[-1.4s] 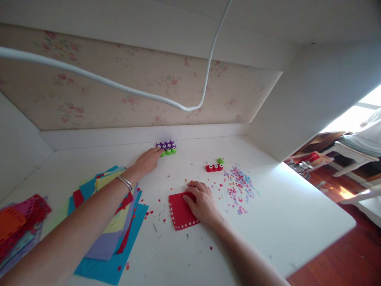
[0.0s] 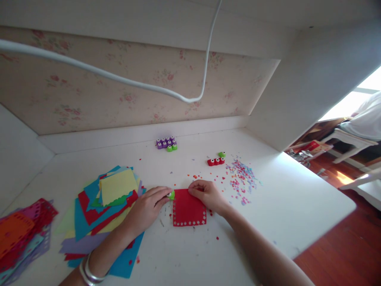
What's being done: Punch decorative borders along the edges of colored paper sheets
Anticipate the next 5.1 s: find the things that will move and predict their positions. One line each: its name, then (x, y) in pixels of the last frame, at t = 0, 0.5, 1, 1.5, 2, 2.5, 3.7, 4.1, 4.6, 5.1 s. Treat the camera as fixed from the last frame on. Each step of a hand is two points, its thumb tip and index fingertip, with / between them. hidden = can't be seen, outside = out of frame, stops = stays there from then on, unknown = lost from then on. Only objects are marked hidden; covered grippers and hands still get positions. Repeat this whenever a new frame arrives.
green craft punch: (172, 195) (173, 197) (172, 196) (172, 196) (173, 196) (172, 198) (169, 199) (159, 190) (185, 190) (218, 151)
left hand: (168, 198)/(173, 191) (171, 199)/(175, 191) (169, 199)/(174, 192) (170, 199)/(174, 192) (169, 199)/(174, 193) (171, 193)/(174, 191) (171, 195)/(173, 196) (161, 192)/(165, 187) (182, 193)/(191, 179) (166, 203)/(172, 192)
right hand: (191, 189)/(189, 192) (190, 193)/(186, 190) (187, 207)/(181, 203) (186, 207)/(182, 203) (186, 207)/(182, 202) (186, 208)/(182, 203) (187, 208)/(182, 204) (188, 207)/(183, 201) (189, 193)/(183, 187) (219, 149)/(219, 148)

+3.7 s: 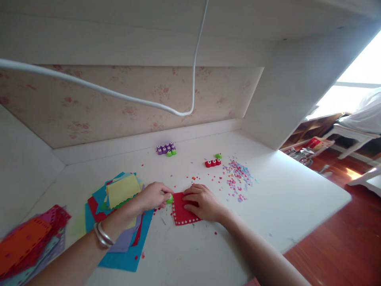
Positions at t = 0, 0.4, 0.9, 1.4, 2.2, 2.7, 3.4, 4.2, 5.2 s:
red paper sheet with punched border: (186, 208) (185, 209) (187, 209) (187, 209) (187, 209) (190, 214) (191, 201) (189, 204) (194, 209)
green craft punch: (170, 199) (160, 192) (183, 189) (213, 153) (212, 157) stops
green craft punch: (169, 154) (169, 154) (169, 154) (169, 154) (169, 154) (168, 154) (164, 182) (172, 194) (173, 195)
left hand: (171, 195)/(173, 197) (162, 193)/(166, 189) (180, 192)/(188, 179) (167, 202)/(171, 192) (166, 173)/(170, 170) (165, 159)/(171, 154) (161, 182)/(168, 179) (169, 197)/(173, 189) (169, 198)/(174, 190)
right hand: (185, 207)/(182, 203) (186, 205)/(181, 200) (186, 192)/(181, 187) (213, 151)/(214, 151) (204, 168)/(203, 168) (195, 196)/(194, 197) (195, 185)/(193, 186) (195, 188)/(191, 187) (198, 189)/(194, 188)

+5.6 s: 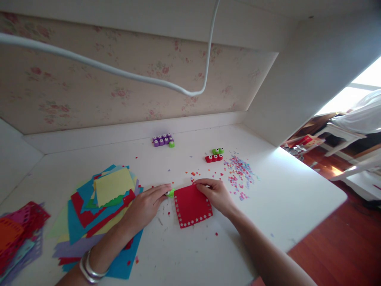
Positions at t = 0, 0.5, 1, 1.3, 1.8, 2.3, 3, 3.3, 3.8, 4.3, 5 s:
left hand: (167, 196)/(172, 188) (168, 197)/(173, 187) (167, 197)/(175, 190) (167, 197)/(174, 189) (168, 197)/(174, 188) (169, 197)/(173, 187) (168, 195)/(172, 187) (168, 196)/(172, 188) (168, 194)/(172, 187) (175, 187)/(174, 191) (178, 190)/(171, 191)
right hand: (199, 185)/(194, 184) (197, 187)/(193, 185) (198, 184)/(193, 184) (198, 186)/(194, 184) (197, 186)/(193, 185) (192, 196)/(185, 190) (189, 204)/(182, 200) stops

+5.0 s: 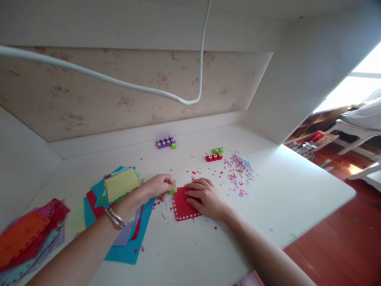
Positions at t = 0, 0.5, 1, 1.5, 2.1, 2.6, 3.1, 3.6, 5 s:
red paper sheet with punched border: (187, 203) (187, 203) (184, 205) (186, 202) (181, 199) (182, 195) (180, 190) (188, 182) (186, 192)
green craft punch: (173, 191) (161, 185) (172, 196) (204, 155) (206, 151) stops
green craft punch: (173, 146) (173, 146) (173, 146) (173, 146) (173, 146) (173, 146) (173, 146) (173, 146) (170, 186)
left hand: (178, 186)/(172, 188) (164, 187)/(164, 185) (169, 199)/(170, 186) (177, 224)/(184, 218) (182, 232)/(188, 220) (185, 235)/(192, 220) (186, 230)/(193, 216) (169, 163)/(173, 160) (167, 188)/(169, 181)
right hand: (188, 199)/(183, 196) (189, 199)/(183, 196) (184, 201)/(177, 186) (203, 154)/(203, 154) (205, 148)/(205, 149) (190, 191)/(188, 183) (187, 182)/(188, 172) (194, 176)/(197, 171) (190, 182)/(190, 175)

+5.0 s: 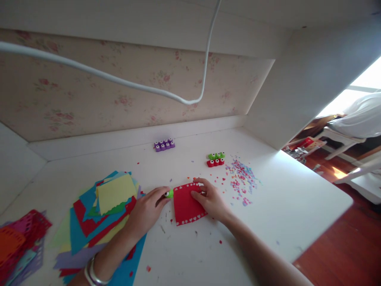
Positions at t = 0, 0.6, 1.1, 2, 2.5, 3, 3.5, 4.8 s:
right hand: (193, 191)/(193, 182) (192, 193)/(191, 184) (194, 193)/(192, 184) (194, 194)/(192, 185) (194, 193)/(192, 184) (194, 196)/(191, 184) (194, 203)/(188, 193) (190, 204)/(183, 198)

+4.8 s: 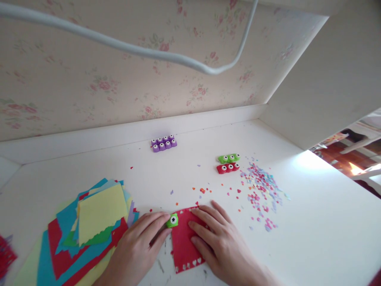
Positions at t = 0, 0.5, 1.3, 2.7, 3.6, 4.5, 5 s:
red paper sheet with punched border: (188, 238) (188, 240) (189, 241) (197, 250) (196, 245) (203, 221) (205, 231)
green craft punch: (173, 221) (175, 222) (175, 222) (184, 186) (223, 165) stops
purple craft punch: (155, 148) (155, 148) (155, 148) (155, 148) (155, 148) (153, 154) (155, 189)
left hand: (167, 231)/(171, 216) (171, 219)/(175, 213) (173, 215)/(173, 225) (184, 187)/(186, 176) (204, 158)/(210, 153) (154, 157)/(159, 154) (155, 197)/(157, 189)
right hand: (197, 237)/(187, 226) (197, 238)/(187, 227) (197, 239)/(188, 229) (202, 243)/(193, 233) (207, 223)/(201, 209) (218, 206)/(215, 205) (215, 209)/(211, 203)

